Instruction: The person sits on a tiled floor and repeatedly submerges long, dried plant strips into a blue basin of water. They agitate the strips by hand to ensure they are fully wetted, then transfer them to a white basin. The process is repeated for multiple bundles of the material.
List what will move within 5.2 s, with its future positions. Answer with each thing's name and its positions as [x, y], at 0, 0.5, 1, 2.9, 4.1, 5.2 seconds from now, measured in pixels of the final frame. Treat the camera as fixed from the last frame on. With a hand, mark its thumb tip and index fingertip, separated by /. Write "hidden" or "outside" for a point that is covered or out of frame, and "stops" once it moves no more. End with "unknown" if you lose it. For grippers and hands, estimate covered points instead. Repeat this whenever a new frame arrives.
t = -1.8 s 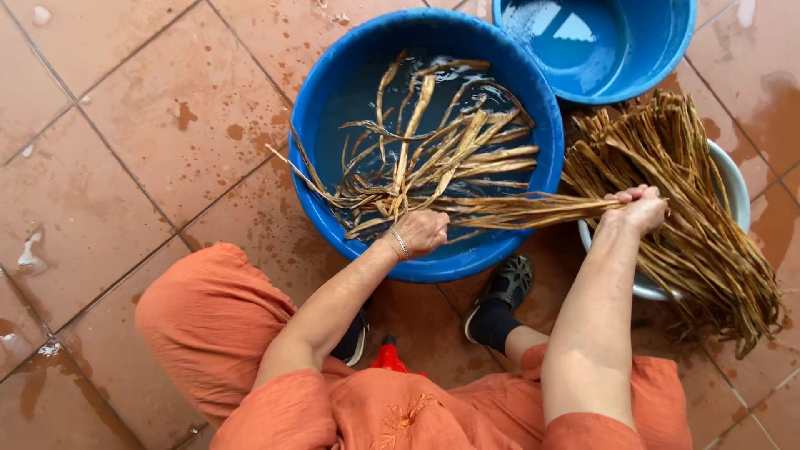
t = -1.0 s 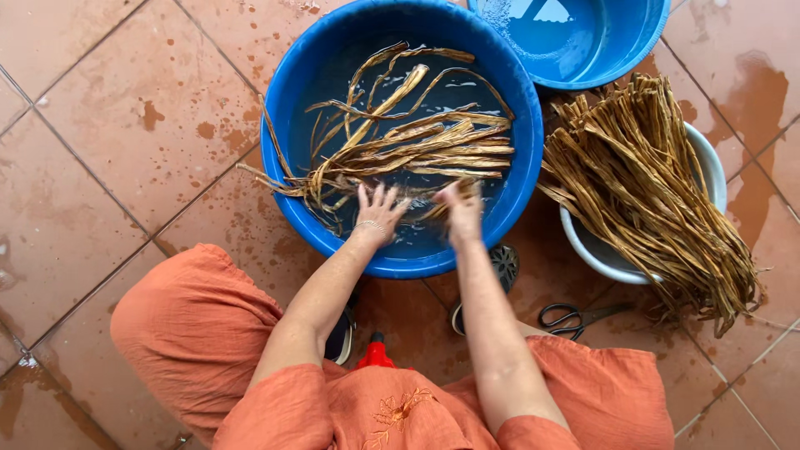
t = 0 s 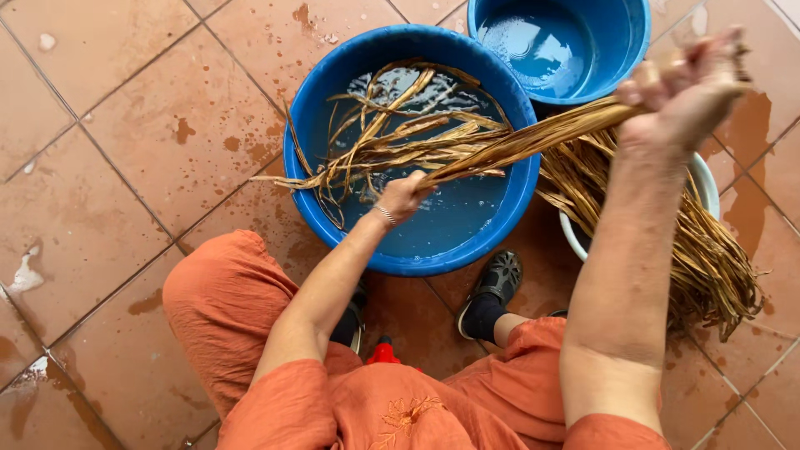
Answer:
bundle of dried plant strips: [531, 138] [440, 193] [495, 127] [277, 131] [650, 214] hidden
left hand: [433, 187]/[426, 184] [393, 226]/[388, 214] [496, 174]/[481, 109] [170, 44]/[184, 56] [504, 161]/[507, 161] [440, 231]/[445, 235]
right hand: [741, 38]/[692, 63] [496, 170]/[496, 170] [505, 89]/[499, 93] [389, 194]/[397, 182] [729, 291]/[761, 282] [472, 199]/[466, 200]

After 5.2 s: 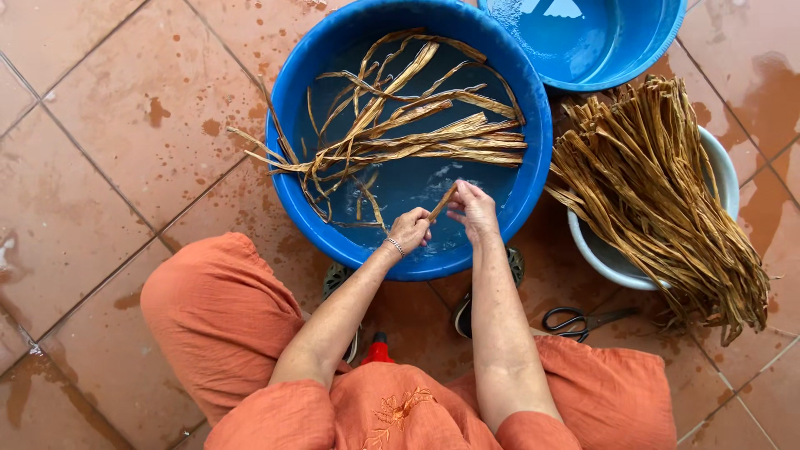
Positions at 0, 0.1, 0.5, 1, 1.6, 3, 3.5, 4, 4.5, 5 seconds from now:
bundle of dried plant strips: [440, 205] [443, 208] [419, 223] [496, 203] [485, 174] [453, 209] [428, 248] [424, 241] [430, 244] [453, 208]
left hand: [427, 219]/[433, 223] [434, 218]/[438, 217] [469, 200]/[468, 204] [457, 223]/[453, 223] [370, 192]/[371, 181] [392, 223]/[393, 220] [413, 156]/[416, 146] [420, 182]/[426, 167] [421, 222]/[422, 210] [450, 202]/[447, 213]
right hand: [461, 184]/[454, 184] [461, 181]/[453, 184] [483, 173]/[470, 182] [609, 153]/[603, 152] [599, 149]/[577, 143] [515, 182]/[508, 181] [449, 203]/[443, 202] [459, 199]/[454, 197] [454, 199]/[450, 193] [463, 185]/[454, 182]

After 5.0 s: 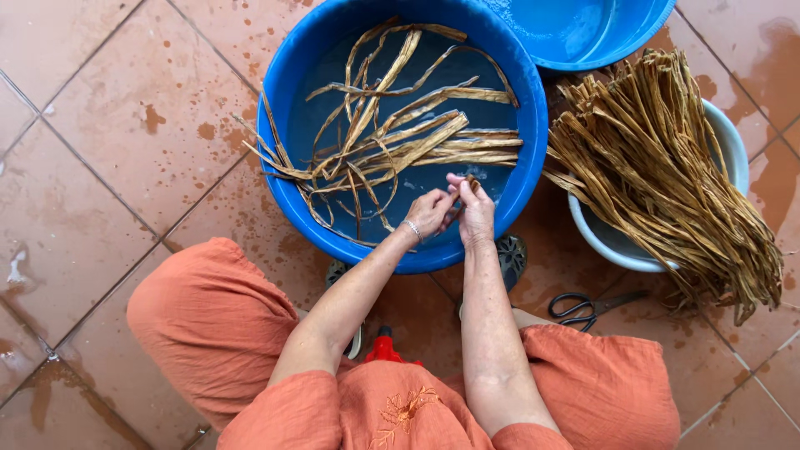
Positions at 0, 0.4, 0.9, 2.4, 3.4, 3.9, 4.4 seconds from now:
bundle of dried plant strips: [455, 204] [454, 209] [499, 210] [459, 198] [515, 217] [495, 204] [436, 230]
left hand: [452, 197]/[449, 208] [494, 200]/[488, 204] [444, 223]/[442, 222] [459, 186]/[456, 180] [453, 228]/[446, 229] [358, 212]/[361, 205] [416, 173]/[421, 165]
right hand: [465, 180]/[455, 176] [515, 171]/[502, 176] [636, 180]/[626, 180] [471, 170]/[462, 165] [634, 176]/[636, 172] [641, 167]/[629, 164] [467, 179]/[468, 183]

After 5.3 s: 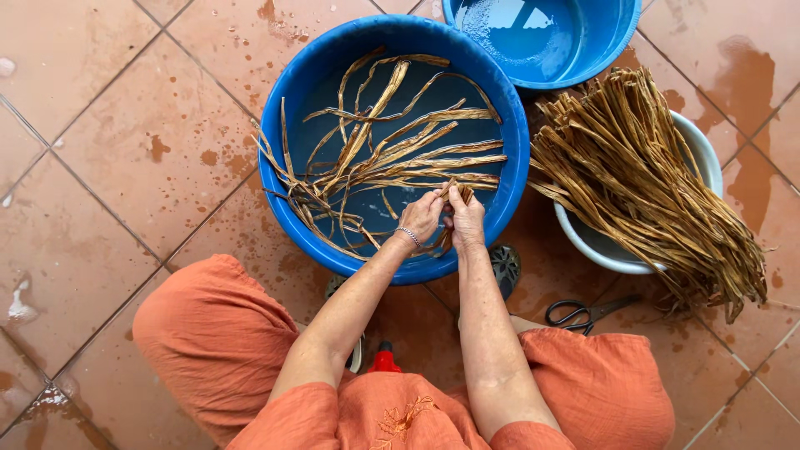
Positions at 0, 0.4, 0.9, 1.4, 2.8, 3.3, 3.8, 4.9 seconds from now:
bundle of dried plant strips: [442, 235] [445, 241] [477, 208] [484, 215] [434, 232] [480, 224] [462, 228] [441, 213]
left hand: [439, 200]/[439, 194] [459, 194]/[454, 193] [472, 212]/[466, 217] [402, 240]/[397, 244] [447, 192]/[447, 198] [462, 233]/[455, 234] [351, 234]/[352, 228] [442, 198]/[439, 189]
right hand: [454, 185]/[447, 185] [466, 178]/[454, 181] [517, 167]/[512, 167] [617, 176]/[618, 171] [457, 182]/[449, 183] [554, 182]/[544, 186] [557, 181]/[546, 188] [454, 181]/[451, 177]

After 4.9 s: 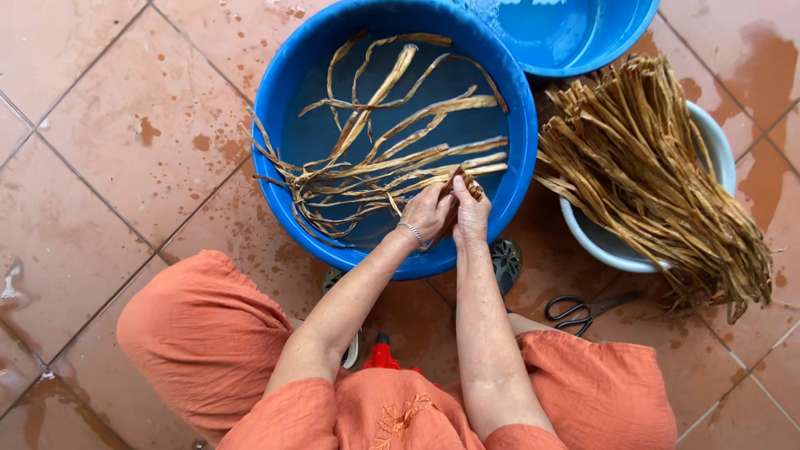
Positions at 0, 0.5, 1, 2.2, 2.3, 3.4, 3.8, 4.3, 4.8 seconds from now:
bundle of dried plant strips: [446, 212] [474, 213] [486, 216] [443, 223] [441, 222] [478, 208] [490, 217] [448, 211] [425, 230]
left hand: [448, 198]/[445, 188] [455, 221]/[449, 222] [375, 241]/[374, 243] [437, 205]/[440, 199] [445, 200]/[444, 195] [472, 225]/[463, 226] [435, 245]/[428, 248] [349, 226]/[350, 220] [435, 187]/[439, 179]
right hand: [460, 180]/[457, 175] [522, 170]/[510, 175] [627, 179]/[616, 180] [472, 172]/[473, 177] [464, 174]/[467, 176] [521, 171]/[513, 175] [597, 183]/[602, 182] [548, 171]/[537, 173] [472, 191]/[463, 196]

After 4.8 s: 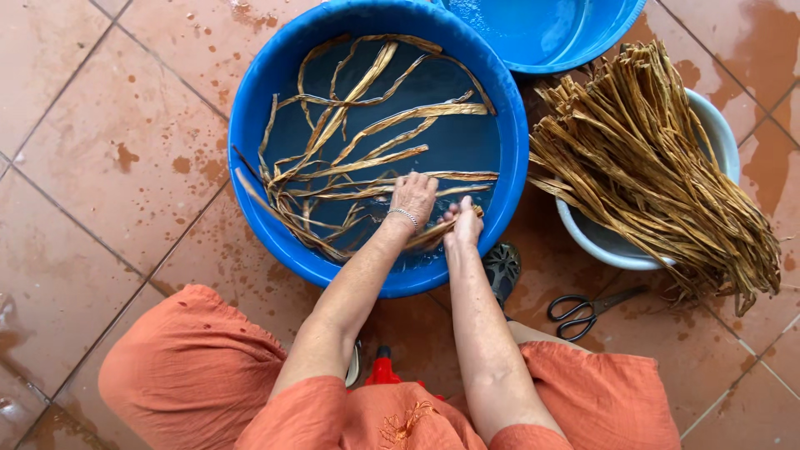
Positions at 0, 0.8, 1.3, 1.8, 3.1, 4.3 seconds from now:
bundle of dried plant strips: [422, 238] [437, 235] [441, 236] [477, 210] [421, 235] [468, 200]
left hand: [431, 195]/[434, 186] [439, 203]/[441, 202] [448, 193]/[443, 194] [466, 223]/[460, 222] [390, 187]/[385, 179] [462, 204]/[455, 210]
right hand: [470, 196]/[460, 201] [454, 193]/[453, 191] [458, 183]/[447, 182] [508, 168]/[499, 175] [428, 188]/[432, 193] [494, 169]/[485, 174]

